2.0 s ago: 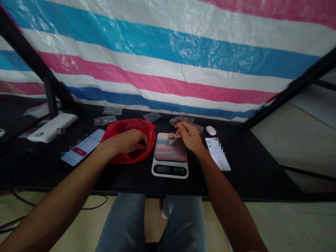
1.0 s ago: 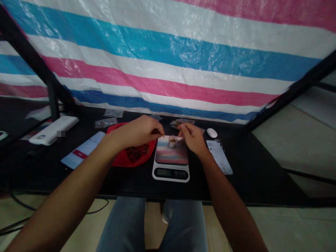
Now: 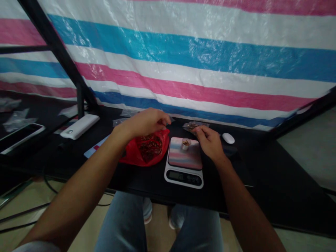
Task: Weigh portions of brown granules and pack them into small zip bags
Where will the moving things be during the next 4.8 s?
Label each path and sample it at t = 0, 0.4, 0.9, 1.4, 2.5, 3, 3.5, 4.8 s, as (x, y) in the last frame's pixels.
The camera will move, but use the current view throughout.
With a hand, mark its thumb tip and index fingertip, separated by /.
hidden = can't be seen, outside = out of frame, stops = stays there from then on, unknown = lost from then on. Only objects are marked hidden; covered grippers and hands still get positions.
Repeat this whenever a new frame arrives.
red plastic bag of granules: (145, 147) (142, 142) (144, 141) (140, 140) stops
left hand: (164, 127)/(169, 125) (149, 127)/(150, 128) (149, 123)/(150, 123) (154, 143)/(158, 139) (152, 140)/(154, 140) (149, 140)/(153, 141) (163, 136)/(167, 137) (189, 142)/(195, 143)
right hand: (196, 127)/(192, 132) (201, 128)/(196, 133) (205, 127)/(201, 131) (206, 126)/(200, 131) (200, 128)/(195, 133) stops

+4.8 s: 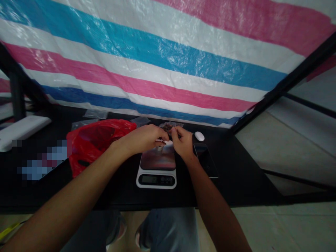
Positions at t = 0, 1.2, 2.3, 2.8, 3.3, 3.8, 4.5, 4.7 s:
left hand: (163, 143)/(169, 144) (158, 140)/(160, 143) (132, 149)/(138, 149) (129, 146)/(133, 149) (160, 141)/(164, 138) (160, 142)/(166, 143) (160, 138)/(167, 138) (152, 139)/(155, 141)
right hand: (173, 129)/(169, 134) (163, 155)/(159, 158) (167, 131)/(165, 135) (167, 132)/(165, 135) (168, 130)/(167, 137) (169, 130)/(167, 137) (167, 142)/(165, 142) (166, 139)/(166, 141)

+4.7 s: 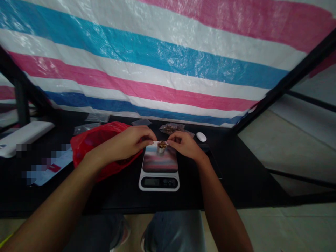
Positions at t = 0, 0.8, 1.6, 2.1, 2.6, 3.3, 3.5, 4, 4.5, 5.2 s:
left hand: (153, 141)/(156, 143) (128, 156)/(132, 160) (156, 142)/(161, 142) (164, 143)/(168, 144) (161, 141)/(169, 139) (156, 139)/(161, 139) (148, 139)/(154, 138) (130, 149)/(135, 150) (125, 157)/(130, 151) (144, 123)/(149, 121)
right hand: (168, 141)/(167, 142) (162, 137)/(161, 143) (166, 133)/(163, 138) (167, 135)/(164, 140) (171, 143)/(168, 144) (167, 142)/(166, 143) (165, 143)/(162, 143) (168, 135)/(166, 138) stops

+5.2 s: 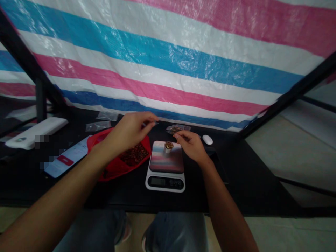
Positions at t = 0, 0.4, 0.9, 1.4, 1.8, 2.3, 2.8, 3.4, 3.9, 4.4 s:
small clear measuring cup: (169, 147) (169, 147) (168, 148) (170, 146) (167, 145) (161, 146) (160, 143) (160, 141) (170, 145) (168, 149)
small clear zip bag: (150, 124) (150, 123) (143, 114) (155, 141) (157, 146) (155, 147) (154, 144) (154, 143) (147, 133) (155, 128)
left hand: (154, 124)/(158, 121) (147, 129)/(147, 122) (149, 112)/(149, 100) (160, 149)/(166, 128) (164, 154)/(165, 130) (165, 155)/(166, 134) (166, 154)/(164, 130) (162, 149)/(163, 130) (159, 137)/(156, 123) (163, 124)/(160, 119)
right hand: (175, 135)/(173, 138) (174, 136)/(173, 141) (173, 148)/(170, 139) (170, 150)/(168, 142) (169, 149)/(166, 139) (165, 151)/(160, 144) (162, 148)/(161, 140) (164, 145)/(163, 135) (171, 150)/(164, 136) (168, 145)/(166, 139)

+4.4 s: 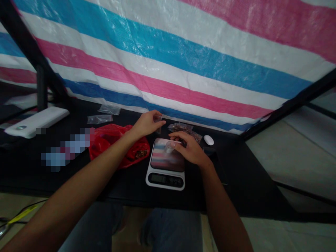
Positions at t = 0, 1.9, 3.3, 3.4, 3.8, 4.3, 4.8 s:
small clear zip bag: (158, 125) (156, 132) stops
left hand: (166, 121)/(162, 116) (134, 147)/(140, 148) (133, 144)/(141, 149) (134, 145)/(141, 150) (156, 147)/(159, 148) (170, 145)/(173, 148) (169, 140)/(178, 143)
right hand: (170, 143)/(168, 137) (172, 140)/(169, 138) (173, 139)/(170, 139) (173, 139)/(170, 139) (174, 138)/(171, 138) (177, 136)/(173, 137) (179, 136)/(174, 138)

